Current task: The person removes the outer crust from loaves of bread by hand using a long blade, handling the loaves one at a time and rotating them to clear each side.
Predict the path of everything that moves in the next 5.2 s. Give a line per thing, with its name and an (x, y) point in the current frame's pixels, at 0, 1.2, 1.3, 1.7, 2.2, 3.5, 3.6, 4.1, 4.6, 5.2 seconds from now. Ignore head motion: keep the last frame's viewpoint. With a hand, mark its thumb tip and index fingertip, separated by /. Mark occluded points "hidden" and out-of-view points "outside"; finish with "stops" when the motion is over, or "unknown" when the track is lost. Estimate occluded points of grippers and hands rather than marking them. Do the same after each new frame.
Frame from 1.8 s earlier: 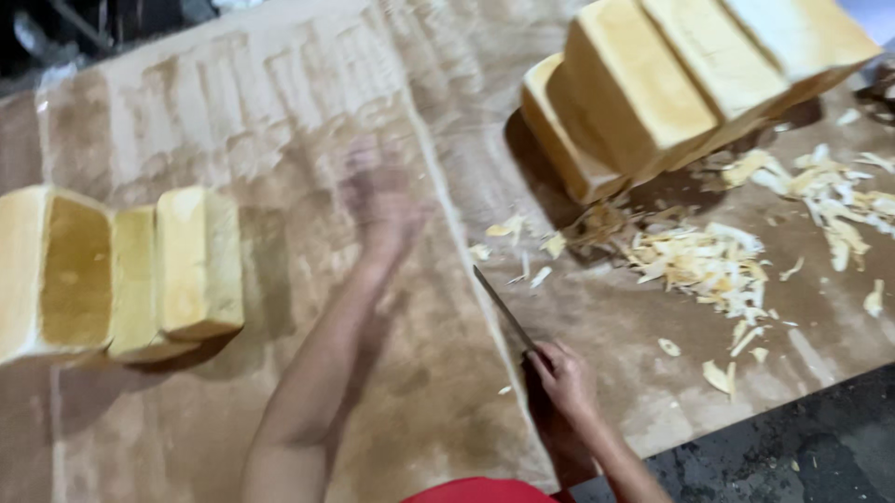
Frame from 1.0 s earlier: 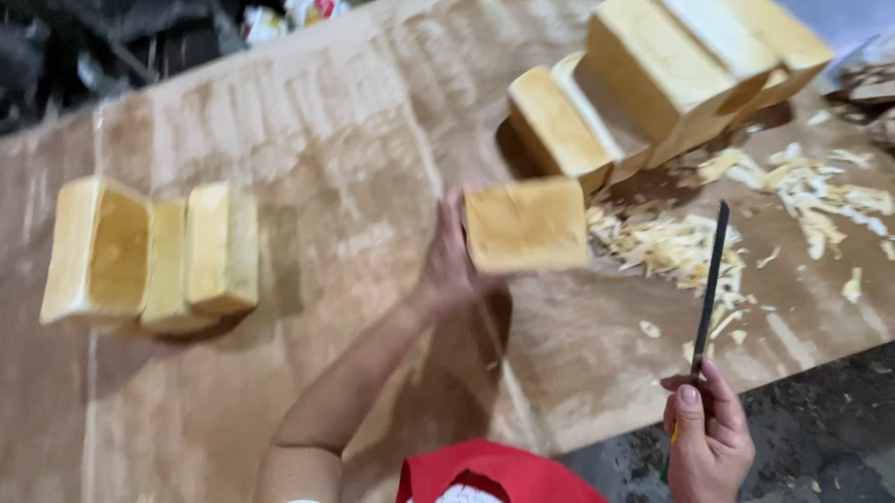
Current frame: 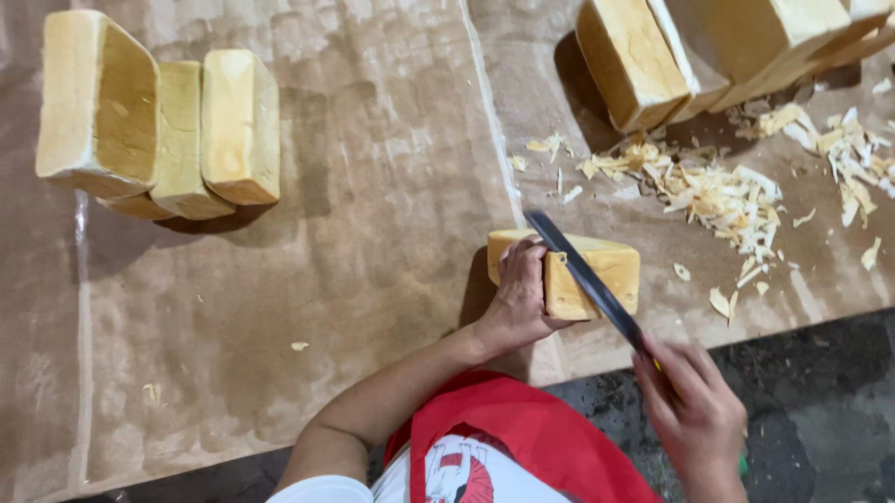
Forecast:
long knife with green and yellow handle: (598, 295) (648, 218) (642, 219) (585, 309) (600, 325) (511, 300) (557, 276) (475, 294) (500, 340) (545, 332)
rectangular golden bread loaf: (571, 277) (564, 246) (557, 246) (553, 258) (560, 250) (527, 218) (497, 234) (500, 267) stops
left hand: (584, 316)/(551, 245) (550, 298)/(555, 184) (552, 319)/(528, 198) (554, 310)/(512, 211) (560, 301)/(519, 204) (537, 254)/(479, 177) (478, 233)/(431, 196) (472, 333)/(456, 306) (467, 336)/(453, 308) (434, 300)/(431, 298)
right hand: (635, 354)/(646, 327) (630, 264)/(631, 245) (602, 266)/(601, 256) (614, 362)/(628, 335) (626, 378)/(637, 355) (561, 339)/(561, 316) (586, 330)/(593, 306) (506, 322)/(500, 303) (525, 357)/(521, 341) (573, 368)/(575, 345)

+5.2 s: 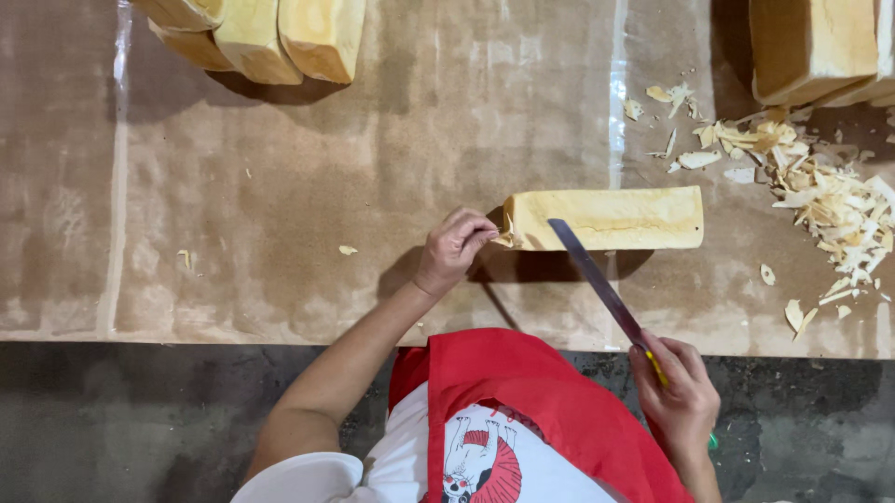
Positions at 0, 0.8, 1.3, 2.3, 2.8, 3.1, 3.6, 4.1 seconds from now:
long knife with green and yellow handle: (615, 305) (622, 298) (657, 297) (634, 288) (613, 269) (561, 257) (580, 292) (575, 273)
rectangular golden bread loaf: (604, 219) (604, 219) (604, 219) (604, 219) (609, 219) (604, 211) (593, 200) (603, 200)
left hand: (498, 235)/(496, 232) (525, 216)/(546, 208) (465, 216)/(463, 187) (527, 200)/(523, 195) (522, 250)/(503, 222) (511, 259)/(515, 249) (504, 264)/(510, 245) (495, 243)/(498, 237)
right hand: (634, 350)/(647, 328) (642, 334)/(650, 315) (675, 353)/(687, 331) (657, 345)/(665, 322) (630, 314)/(644, 294) (586, 291)/(590, 277) (599, 315)/(600, 300) (601, 305)/(607, 288)

